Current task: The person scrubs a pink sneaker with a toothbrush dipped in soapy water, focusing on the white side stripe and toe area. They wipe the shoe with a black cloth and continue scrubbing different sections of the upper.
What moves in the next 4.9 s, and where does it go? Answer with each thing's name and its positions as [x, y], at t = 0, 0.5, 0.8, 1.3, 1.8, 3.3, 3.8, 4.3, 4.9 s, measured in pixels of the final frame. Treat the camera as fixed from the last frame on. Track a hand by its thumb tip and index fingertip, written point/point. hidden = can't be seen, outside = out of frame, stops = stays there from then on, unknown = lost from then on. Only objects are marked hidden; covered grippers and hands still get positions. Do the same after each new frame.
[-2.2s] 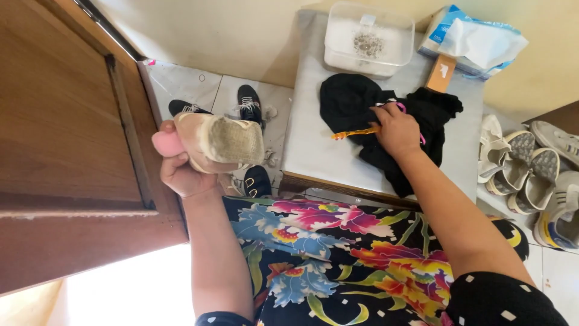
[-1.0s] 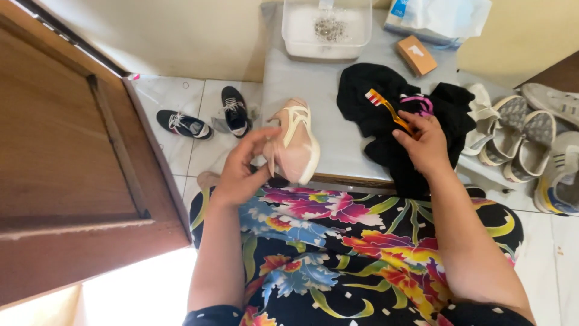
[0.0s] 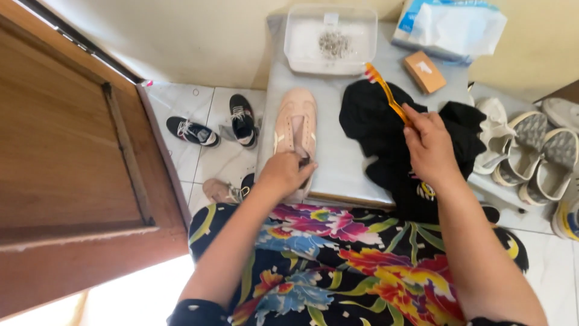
pink sneaker with white stripes: [296, 138] [289, 132] [289, 130] [294, 135] [304, 134] [309, 134] stops
orange toothbrush: [390, 97] [360, 37] [354, 46] [353, 41] [348, 49] [318, 184] [337, 153] [323, 182] [321, 190]
left hand: [318, 165]/[301, 167] [296, 162]/[295, 141] [296, 164]/[295, 160] [317, 164]/[306, 146] [307, 139]/[311, 136] [292, 128]/[304, 127] stops
right hand: [408, 128]/[406, 104] [382, 43]/[373, 46] [382, 47]/[355, 41] [378, 44]/[356, 34] [376, 45]/[350, 45] [346, 191]/[322, 183] [370, 172]/[348, 156] [358, 190]/[332, 179] [351, 189]/[327, 188]

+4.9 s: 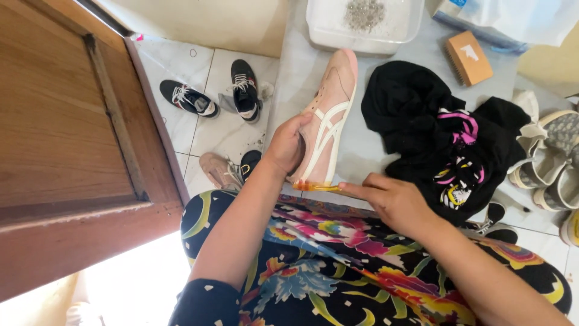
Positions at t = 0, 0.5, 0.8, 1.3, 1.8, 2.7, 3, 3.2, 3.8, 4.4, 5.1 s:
orange toothbrush: [335, 188] [362, 152] [362, 153] [358, 162] [343, 179] [346, 178] [348, 175] [357, 162] [355, 158] [358, 145] [348, 152]
left hand: [312, 115]/[325, 111] [312, 113]/[326, 109] [310, 113]/[325, 111] [310, 113]/[324, 110] [307, 114]/[321, 111] [308, 112]/[322, 111] [308, 111]/[323, 109] [308, 111]/[323, 109] [306, 109]/[319, 105] [304, 110]/[315, 108] [303, 110]/[313, 110]
right hand: [369, 191]/[342, 187] [393, 168]/[369, 159] [391, 170]/[369, 162] [392, 177]/[364, 166] [375, 188]/[352, 181] [379, 192]/[356, 183] [384, 189]/[358, 180] [393, 182]/[366, 169] [386, 172]/[365, 163] [383, 162]/[368, 157] [372, 167]/[356, 156]

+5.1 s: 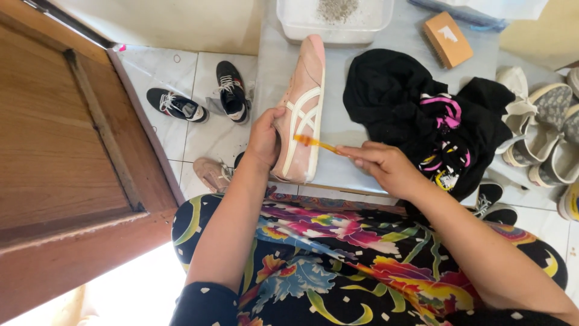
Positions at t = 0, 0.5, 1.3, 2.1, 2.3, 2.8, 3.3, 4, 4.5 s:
orange toothbrush: [331, 148] [335, 152] [342, 138] [332, 160] [334, 160] [341, 154] [330, 169] [323, 185] [341, 147]
left hand: [284, 109]/[295, 108] [284, 109]/[294, 109] [285, 108]/[297, 107] [287, 109]/[296, 108] [286, 108]/[297, 108] [292, 105]/[303, 107] [292, 105]/[302, 108] [295, 106]/[303, 109] [297, 103]/[306, 107]
right hand: [357, 161]/[340, 150] [359, 165]/[338, 158] [369, 151]/[351, 141] [360, 168]/[339, 158] [362, 174]/[338, 166] [374, 170]/[348, 159] [359, 178]/[337, 171] [356, 187]/[332, 187] [374, 163]/[353, 157]

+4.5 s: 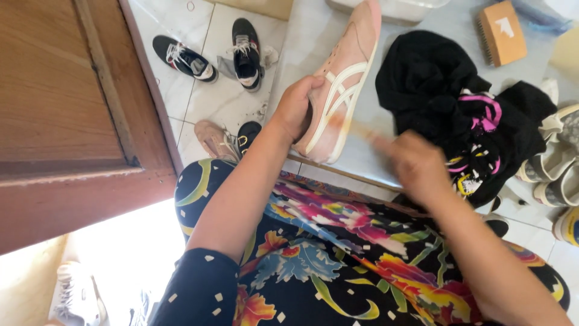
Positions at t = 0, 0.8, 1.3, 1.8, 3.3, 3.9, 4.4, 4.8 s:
orange toothbrush: [365, 132] [357, 144] [367, 130] [361, 136] outside outside outside [426, 31]
left hand: [330, 75]/[337, 82] [336, 79]/[341, 85] [331, 76]/[347, 83] [322, 62]/[351, 74] [316, 67]/[344, 73] [308, 58]/[352, 71] [302, 54]/[352, 74] [283, 53]/[344, 66]
right hand: [397, 155]/[375, 145] [390, 162]/[363, 148] [395, 152]/[372, 141] [393, 157]/[368, 144] [463, 11]/outside outside outside [446, 69]/[443, 69]

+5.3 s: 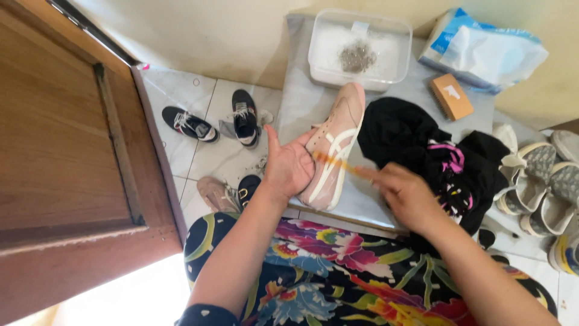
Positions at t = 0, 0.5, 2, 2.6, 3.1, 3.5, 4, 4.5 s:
orange toothbrush: [349, 168] [350, 170] [365, 141] [362, 145] [354, 158] [362, 144] [357, 151] [345, 163]
left hand: [262, 124]/[327, 123] [262, 126]/[328, 124] [260, 129]/[330, 128] [261, 128]/[329, 127] [260, 128]/[326, 127] [270, 126]/[327, 127] [270, 125]/[326, 126] [278, 124]/[323, 125]
right hand: [373, 184]/[358, 176] [376, 188]/[361, 174] [391, 164]/[374, 149] [388, 169]/[371, 157] [380, 187]/[368, 182] [385, 167]/[370, 151] [384, 176]/[363, 159] [373, 186]/[352, 171]

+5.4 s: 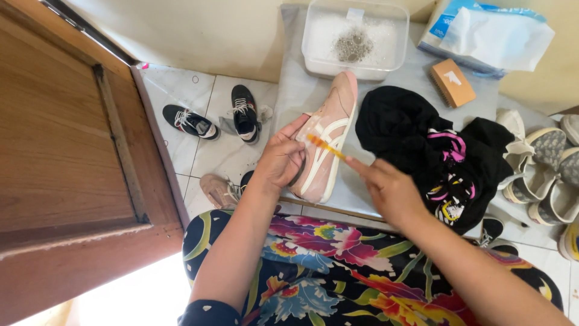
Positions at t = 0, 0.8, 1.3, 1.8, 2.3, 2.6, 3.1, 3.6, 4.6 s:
orange toothbrush: [340, 155] [345, 155] [346, 156] [341, 183] [346, 169] [345, 181] [347, 161] [345, 171] [348, 185]
left hand: [306, 146]/[307, 116] [302, 138]/[307, 114] [305, 141]/[310, 117] [305, 142]/[308, 118] [305, 140]/[308, 117] [307, 142]/[310, 119] [306, 141]/[309, 118] [319, 150]/[320, 148] [314, 146]/[312, 153]
right hand: [366, 180]/[349, 164] [374, 178]/[354, 171] [381, 175]/[357, 165] [376, 190]/[349, 185] [383, 186]/[353, 179] [380, 195]/[350, 185] [385, 183]/[359, 168] [378, 187]/[352, 176] [382, 206]/[351, 192]

